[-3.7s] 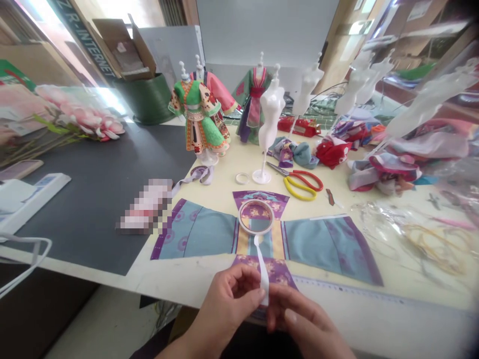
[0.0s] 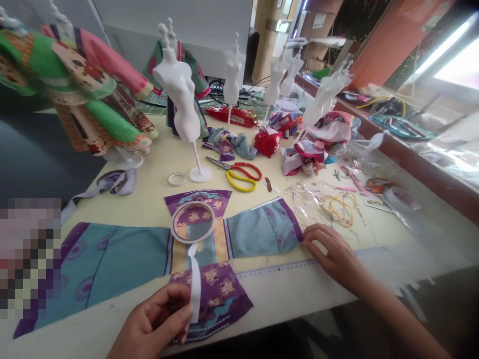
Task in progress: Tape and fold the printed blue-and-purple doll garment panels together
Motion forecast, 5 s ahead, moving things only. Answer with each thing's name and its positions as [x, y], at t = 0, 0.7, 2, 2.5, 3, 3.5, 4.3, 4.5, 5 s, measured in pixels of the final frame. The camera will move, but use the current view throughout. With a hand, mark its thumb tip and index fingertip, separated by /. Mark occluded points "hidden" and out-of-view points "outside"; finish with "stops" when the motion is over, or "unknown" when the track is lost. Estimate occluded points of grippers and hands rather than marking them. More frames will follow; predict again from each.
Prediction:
red-and-yellow handled scissors: [236, 174] [236, 174] [236, 174] [236, 174] [236, 174] [232, 174] [307, 271] [283, 259] [197, 236]
white tape strip: [195, 289] [173, 276] [182, 285] [186, 287] [190, 289] [194, 287] [210, 298] [214, 300] [201, 300]
left hand: [195, 303]/[192, 298] [172, 283]/[171, 283] [179, 286]/[179, 292] [184, 291]/[182, 295] [190, 294]/[190, 296] [192, 303]/[194, 295] [211, 303]/[214, 297] [217, 305]/[223, 298] [202, 308]/[198, 310]
right hand: [306, 242]/[307, 247] [305, 242]/[305, 242] [310, 250]/[309, 249] [307, 254]/[304, 251] [263, 184]/[259, 186] [238, 177]/[241, 173] [302, 321]/[288, 290] [263, 285]/[263, 268] [217, 240]/[204, 227]

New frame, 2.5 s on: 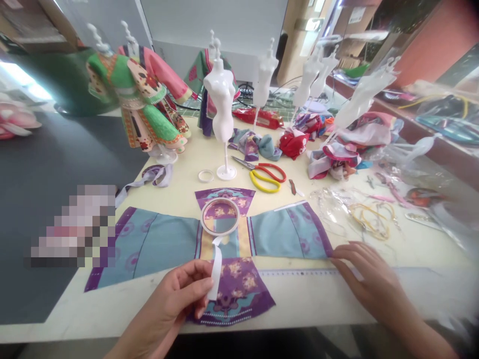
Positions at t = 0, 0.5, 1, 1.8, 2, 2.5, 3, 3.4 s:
red-and-yellow handled scissors: [261, 174] [261, 174] [257, 173] [340, 277] [313, 262] [224, 230] [229, 217] [230, 212]
white tape strip: [217, 272] [220, 276] [224, 274] [241, 285] [244, 289] [231, 287] [243, 289] [250, 285]
left hand: [217, 276]/[214, 279] [221, 280]/[220, 281] [223, 288]/[224, 281] [243, 290]/[244, 285] [248, 293]/[251, 288] [232, 294]/[228, 295] [246, 299]/[242, 297] [253, 295]/[248, 290]
right hand: [335, 261]/[332, 259] [290, 185]/[285, 187] [263, 177]/[266, 174] [334, 325]/[317, 293] [290, 284]/[290, 267] [243, 235]/[232, 222] [245, 216]/[232, 209] [245, 216]/[234, 208]

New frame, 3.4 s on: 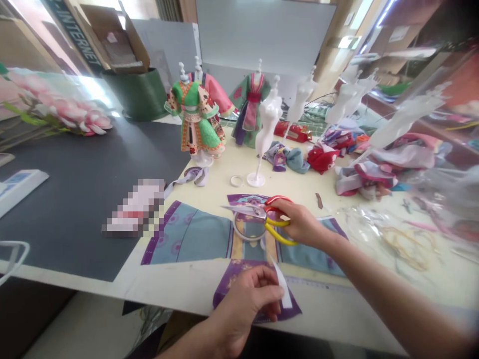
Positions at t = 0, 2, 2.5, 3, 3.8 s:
red-and-yellow handled scissors: [265, 215] hidden [332, 272] stops
white tape strip: [282, 283] [289, 268] [290, 273] [289, 271] [287, 271]
left hand: [286, 293]/[280, 288] [295, 279]/[291, 270] [299, 281]/[290, 273] [297, 282]/[291, 278] [291, 282]/[292, 287]

